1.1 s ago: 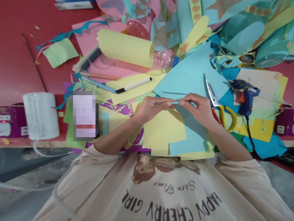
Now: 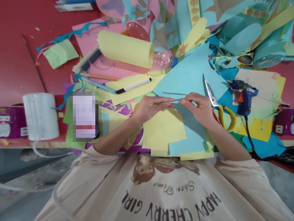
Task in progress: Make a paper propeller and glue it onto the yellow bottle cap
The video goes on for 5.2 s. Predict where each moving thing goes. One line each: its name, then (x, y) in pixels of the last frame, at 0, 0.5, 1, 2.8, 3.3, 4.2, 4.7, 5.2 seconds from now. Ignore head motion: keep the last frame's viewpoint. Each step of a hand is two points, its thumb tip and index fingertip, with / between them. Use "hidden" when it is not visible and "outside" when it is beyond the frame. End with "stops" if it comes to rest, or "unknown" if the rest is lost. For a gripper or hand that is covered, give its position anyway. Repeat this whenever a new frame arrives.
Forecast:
blue hot glue gun: (244, 95) (244, 95) (244, 95) (244, 95) (245, 92) (260, 89) (203, 96) (194, 99)
thin blue paper stick: (173, 102) (155, 89) (161, 88) stops
left hand: (172, 104)/(175, 100) (161, 89)/(162, 84) (157, 86)/(160, 80) (173, 104)/(169, 106) (173, 109)/(166, 113) (170, 102)/(170, 107) (169, 103)/(171, 102) (170, 105)/(171, 107)
right hand: (180, 101)/(181, 107) (174, 107)/(172, 106) (167, 131)/(158, 115) (188, 96)/(188, 89) (236, 104)/(245, 102) (236, 101)/(242, 104) (190, 102)/(190, 109) (182, 106)/(186, 112)

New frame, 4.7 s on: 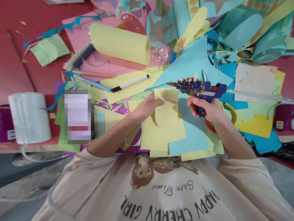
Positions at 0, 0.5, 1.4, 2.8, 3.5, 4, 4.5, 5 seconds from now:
blue hot glue gun: (204, 91) (195, 95) (195, 95) (200, 91) (202, 90) (204, 89) (206, 87) (207, 87)
rounded yellow paper blade: (166, 107) (170, 108) (169, 108) (166, 103) (165, 102) (164, 100) (163, 98) (163, 97)
left hand: (168, 100)/(170, 100) (169, 102)/(170, 104) (171, 102)/(172, 103) (168, 95)/(170, 95) (167, 94)/(167, 91) (165, 93)/(165, 89) (163, 92)/(164, 88) (163, 92)/(163, 87)
right hand: (190, 99)/(190, 106) (182, 103)/(186, 110) (182, 103)/(186, 110) (186, 99)/(191, 108) (189, 96)/(195, 106) (190, 95)/(195, 105) (191, 94)/(197, 103) (193, 93)/(198, 102)

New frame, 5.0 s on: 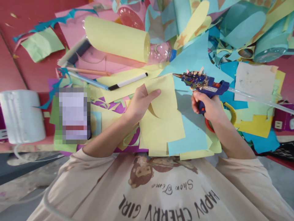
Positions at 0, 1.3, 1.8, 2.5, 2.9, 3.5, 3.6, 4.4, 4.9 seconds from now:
blue hot glue gun: (207, 86) (245, 92) stops
thin blue paper stick: (182, 90) (182, 90) (182, 90) (177, 88) (168, 97) (168, 95) (168, 95) (173, 98) (172, 102)
rounded yellow paper blade: (162, 96) (165, 102) (166, 106) (169, 108) (171, 109) (171, 109) (171, 109) (171, 112) (171, 113)
left hand: (162, 90)/(162, 85) (166, 95)/(170, 94) (162, 94)/(168, 97) (167, 97)/(171, 95) (172, 102)/(174, 101) (172, 103)/(171, 108) (172, 103)/(171, 108) (174, 105)/(173, 97) (171, 103)/(171, 101)
right hand: (193, 93)/(198, 102) (255, 91)/(256, 103) (184, 92)/(181, 93) (192, 89)/(188, 89) (185, 97)/(180, 98) (184, 96)/(181, 96) (184, 96)/(182, 94) (179, 101)/(181, 100) (175, 106)/(176, 103)

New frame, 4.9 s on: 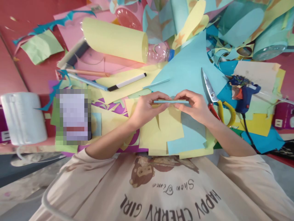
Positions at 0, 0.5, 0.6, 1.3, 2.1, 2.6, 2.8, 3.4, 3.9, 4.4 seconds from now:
thin blue paper stick: (171, 102) (172, 102) (172, 101) (172, 100) (170, 99) (168, 99) stops
left hand: (171, 103)/(170, 100) (172, 105)/(172, 99) (172, 104)/(173, 100) (172, 104)/(172, 97) (170, 102)/(165, 78) (173, 104)/(172, 98) stops
right hand: (174, 105)/(175, 103) (176, 103)/(176, 102) (176, 103)/(177, 100) (178, 101)/(179, 100) (178, 102)/(179, 90) (180, 101)/(181, 90) (182, 99)/(182, 90) stops

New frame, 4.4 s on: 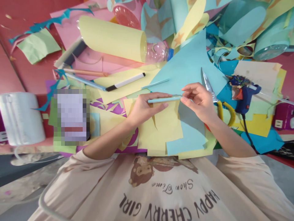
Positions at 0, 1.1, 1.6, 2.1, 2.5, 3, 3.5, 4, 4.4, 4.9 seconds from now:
thin blue paper stick: (164, 99) (171, 100) (170, 101) (169, 102) (168, 101) (166, 98) (165, 98) (167, 101) stops
right hand: (181, 99)/(182, 92) (177, 101)/(177, 102) (177, 102)/(177, 101) (178, 103)/(177, 103) (178, 103)/(174, 99) (179, 103)/(171, 99) (198, 87)/(188, 100) (179, 101)/(178, 100) (180, 102)/(177, 101) (181, 103)/(178, 102)

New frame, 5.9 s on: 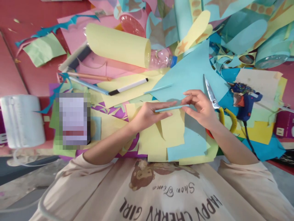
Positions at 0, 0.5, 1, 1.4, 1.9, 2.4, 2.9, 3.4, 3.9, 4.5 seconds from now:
thin blue paper stick: (172, 108) (174, 105) (178, 100) (175, 103) (177, 106) (175, 103) (180, 101) stops
rounded yellow paper blade: (173, 124) (178, 122) (182, 117) (182, 119) (182, 120) (180, 120) (185, 117) stops
rounded yellow paper blade: hidden hidden hidden hidden hidden (155, 117) (155, 117) (156, 111) (160, 121) (170, 125)
left hand: (174, 112)/(176, 102) (134, 74)/(139, 76) (149, 91)/(153, 93) (129, 75)/(135, 86) (159, 102)/(161, 97) (161, 125)/(168, 114) (159, 125)/(165, 120) (161, 129)/(167, 118) (164, 114)/(160, 111) (174, 118)/(170, 114)
right hand: (183, 108)/(184, 94) (187, 102)/(185, 99) (196, 97)/(192, 93) (188, 101)/(185, 104) (182, 109)/(180, 107) (184, 106)/(175, 98) (188, 103)/(176, 95) (188, 104)/(177, 94) (190, 98)/(188, 102) (179, 111)/(181, 113)

